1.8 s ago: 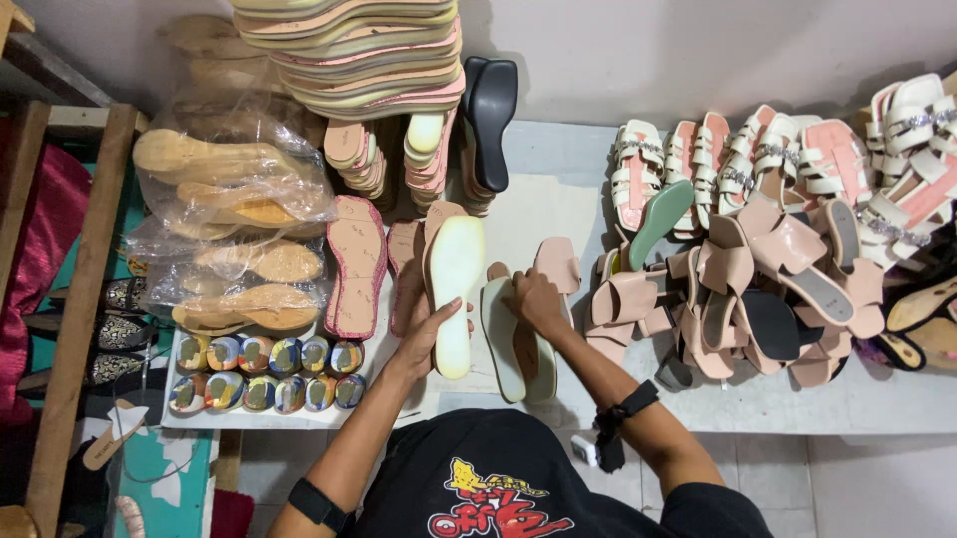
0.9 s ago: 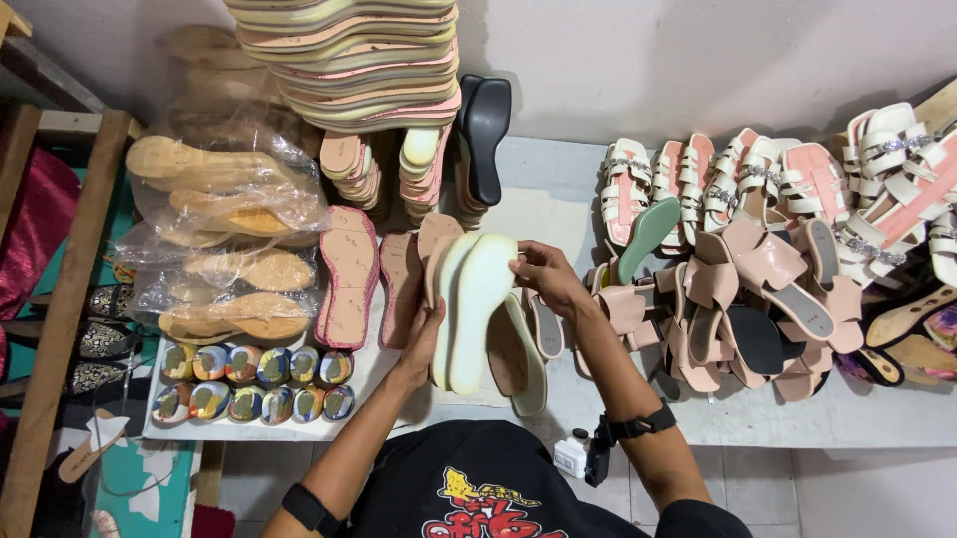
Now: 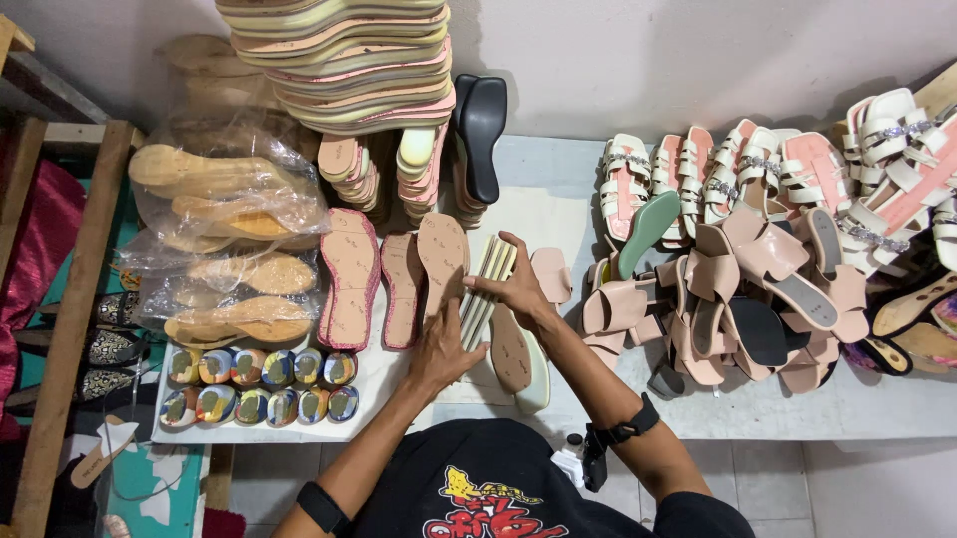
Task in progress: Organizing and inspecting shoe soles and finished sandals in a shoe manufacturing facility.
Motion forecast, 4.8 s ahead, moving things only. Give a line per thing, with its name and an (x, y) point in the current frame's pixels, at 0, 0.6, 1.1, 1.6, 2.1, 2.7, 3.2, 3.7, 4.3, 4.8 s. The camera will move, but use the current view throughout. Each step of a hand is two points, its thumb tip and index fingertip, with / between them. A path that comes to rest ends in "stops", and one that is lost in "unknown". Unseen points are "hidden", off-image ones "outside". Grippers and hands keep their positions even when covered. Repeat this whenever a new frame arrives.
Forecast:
stack of cream and tan soles: (486, 293) (472, 304) (445, 290) (440, 289) (439, 287) (452, 307) (476, 295) (471, 292) (445, 289) (441, 289)
cream sole with tan underside: (510, 351) (510, 351) (497, 331) (526, 239) (481, 254) (467, 305) hidden hidden hidden hidden
cream sole with tan underside: (535, 371) (535, 371) (535, 371) (535, 371) (535, 371) (535, 371) (535, 371) (535, 371) (517, 346) (495, 241)
left hand: (485, 345)/(458, 300) (475, 332)/(453, 285) (445, 308)/(447, 287) (445, 300)/(443, 284) (444, 300)/(449, 283) (456, 323)/(454, 296) (487, 336)/(443, 286) (481, 330)/(456, 287) (448, 318)/(448, 283) (444, 313)/(443, 284)
right hand: (471, 283)/(501, 235) (512, 240)/(523, 231) (510, 322)/(506, 297) (533, 248)/(540, 238) (508, 272)/(484, 260) (484, 305)/(449, 292) (470, 283)/(515, 238) (484, 274)/(511, 236) (514, 307)/(518, 285) (531, 248)/(520, 227)

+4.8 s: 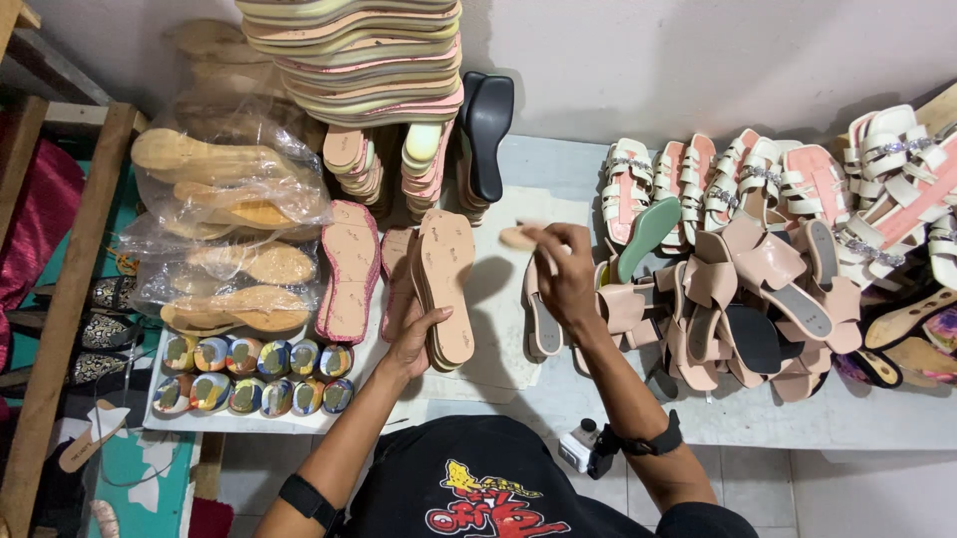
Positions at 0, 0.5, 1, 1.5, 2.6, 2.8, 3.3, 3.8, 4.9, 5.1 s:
stack of cream and tan soles: (446, 287) (450, 284) (448, 295) (450, 283) (471, 290) (476, 286) (493, 274) (510, 272) (514, 318) (514, 320)
cream sole with tan underside: (523, 239) (502, 249) (472, 277) (486, 301) (524, 305) (540, 297) (544, 280) hidden hidden hidden
left hand: (448, 311)/(447, 283) (446, 307)/(444, 280) (450, 318)/(448, 284) (446, 306)/(446, 274) (489, 340)/(463, 286) (498, 337)/(461, 279) (509, 349)/(445, 279) (500, 331)/(472, 265) (497, 345)/(491, 293) (490, 349)/(491, 298)
right hand: (539, 249)/(529, 228) (496, 295)/(479, 283) (466, 339)/(437, 322) (463, 323)/(461, 307) (475, 299)/(534, 252) (483, 296)/(526, 244) (472, 300)/(523, 242) (495, 327)/(507, 273) (508, 356)/(513, 311) (506, 353)/(517, 308)

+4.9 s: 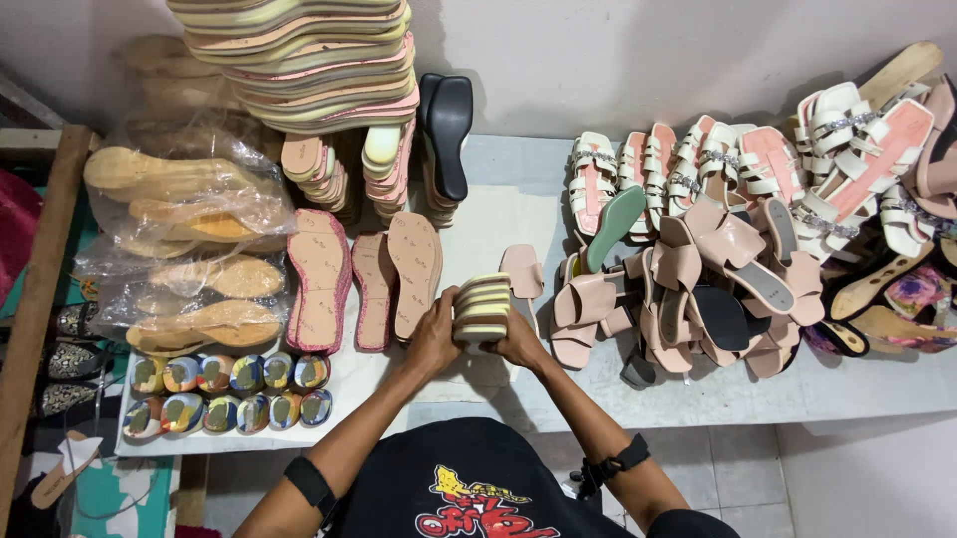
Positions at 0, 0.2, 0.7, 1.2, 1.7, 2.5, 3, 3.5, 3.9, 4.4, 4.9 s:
stack of cream and tan soles: (481, 311) (481, 313) (491, 308) (373, 250) (279, 175) outside outside outside outside outside outside
left hand: (466, 339)/(456, 287) (460, 343)/(456, 293) (474, 352)/(467, 293) (372, 292)/(375, 263) (157, 218)/(155, 151) outside outside outside outside outside outside
right hand: (478, 349)/(481, 304) (475, 347)/(484, 301) (484, 356)/(480, 312) (463, 306)/(471, 257) (432, 183)/(415, 175) outside outside outside outside outside outside

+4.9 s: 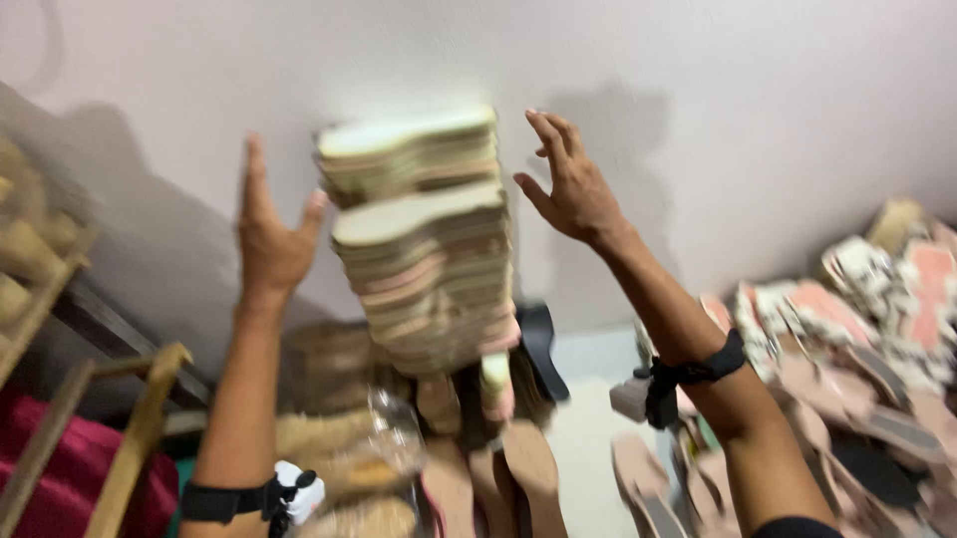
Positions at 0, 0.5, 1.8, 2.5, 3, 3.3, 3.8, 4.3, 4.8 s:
green sole: (698, 381) (698, 381) (715, 364) (691, 389) (585, 346) (541, 310) (525, 315) (527, 313) (545, 311)
left hand: (320, 198)/(248, 136) (530, 405)/(517, 356) (690, 396)/(664, 387) (682, 446)/(671, 440) (598, 402)/(576, 388) (560, 370)/(542, 352) (552, 367)/(535, 351) (564, 368)/(537, 350) (577, 367)/(557, 360)
right hand: (515, 179)/(531, 111) (631, 431)/(631, 397) (748, 436)/(738, 412) (707, 442)/(702, 400) (607, 398)/(603, 359) (561, 353)/(561, 326) (549, 347)/(548, 327) (553, 350)/(555, 327) (583, 353)/(588, 332)

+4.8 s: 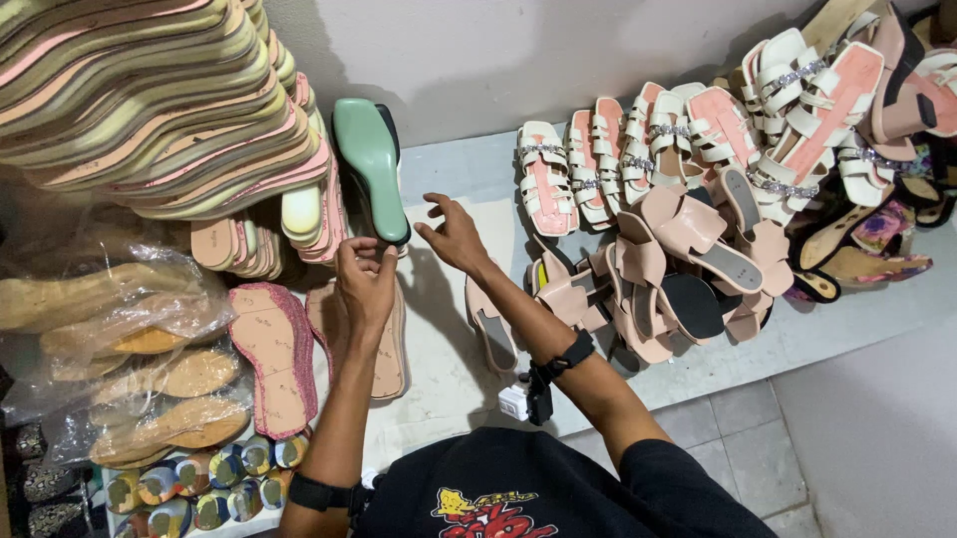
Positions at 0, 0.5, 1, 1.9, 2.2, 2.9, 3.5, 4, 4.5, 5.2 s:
white strappy sandal with pink insole: (547, 188) (542, 177) (522, 208) (486, 271) (491, 276) (598, 228) (615, 287) (514, 315) (509, 337) (507, 293)
white sandal with silver chain: (541, 151) (541, 151) (541, 151) (530, 157) (533, 157) (481, 247) (468, 271) (444, 258) (485, 273) (455, 251)
left hand: (395, 252)/(371, 242) (510, 232)/(502, 223) (533, 199)/(514, 209) (491, 280)/(472, 256) (494, 281)/(471, 241) (480, 277)/(488, 276) (443, 287)/(468, 279) (430, 292)/(430, 263) (502, 310)/(482, 277) (465, 292)/(456, 265)
right hand: (416, 225)/(428, 196) (540, 215)/(576, 195) (539, 237)/(543, 232) (511, 204)/(508, 180) (499, 202)/(501, 189) (594, 237)/(607, 225) (591, 297)/(617, 284) (498, 356)/(519, 315) (498, 335)/(526, 306) (557, 314)/(559, 281)

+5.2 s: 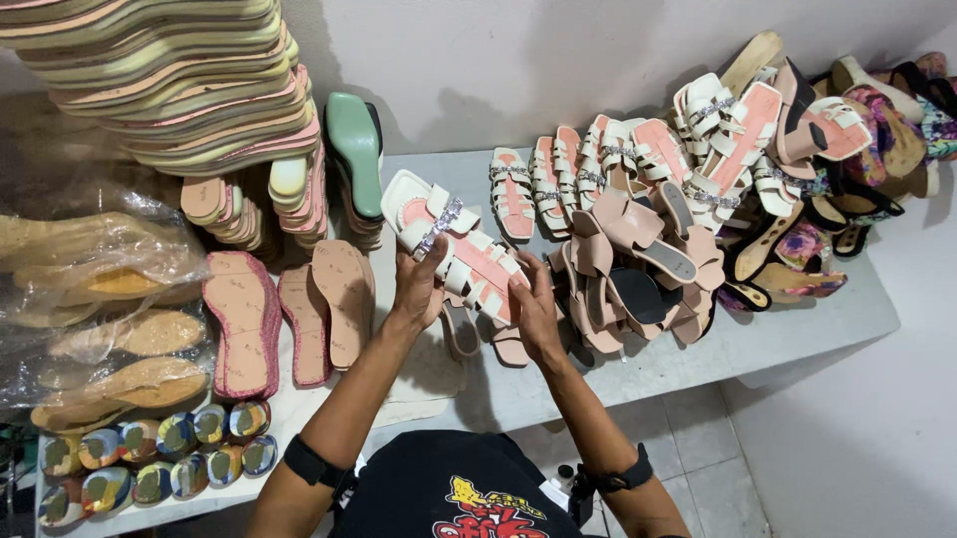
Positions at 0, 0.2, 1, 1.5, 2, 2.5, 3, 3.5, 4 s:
white strappy sandal with pink insole: (476, 266) (478, 265) (477, 273) (457, 291) (452, 299) (428, 205) (414, 197) stops
white sandal with silver chain: (434, 227) (439, 225) (454, 238) (437, 243) (440, 258) (422, 169) (412, 165) (408, 164) (416, 161)
left hand: (438, 237)/(433, 220) (409, 232)/(437, 226) (429, 243)/(452, 244) (408, 233)/(433, 231) (414, 256)/(447, 262) (432, 245)/(427, 249) (425, 237)/(417, 229) (412, 250)/(398, 246) (422, 245)/(416, 248)
right hand: (516, 278)/(520, 253) (520, 278)/(518, 255) (511, 285)/(504, 269) (479, 328)/(472, 303) (469, 333)/(469, 302) (436, 228)/(443, 208) (420, 217)/(427, 204) (418, 223)/(441, 194) (467, 207)/(486, 189)

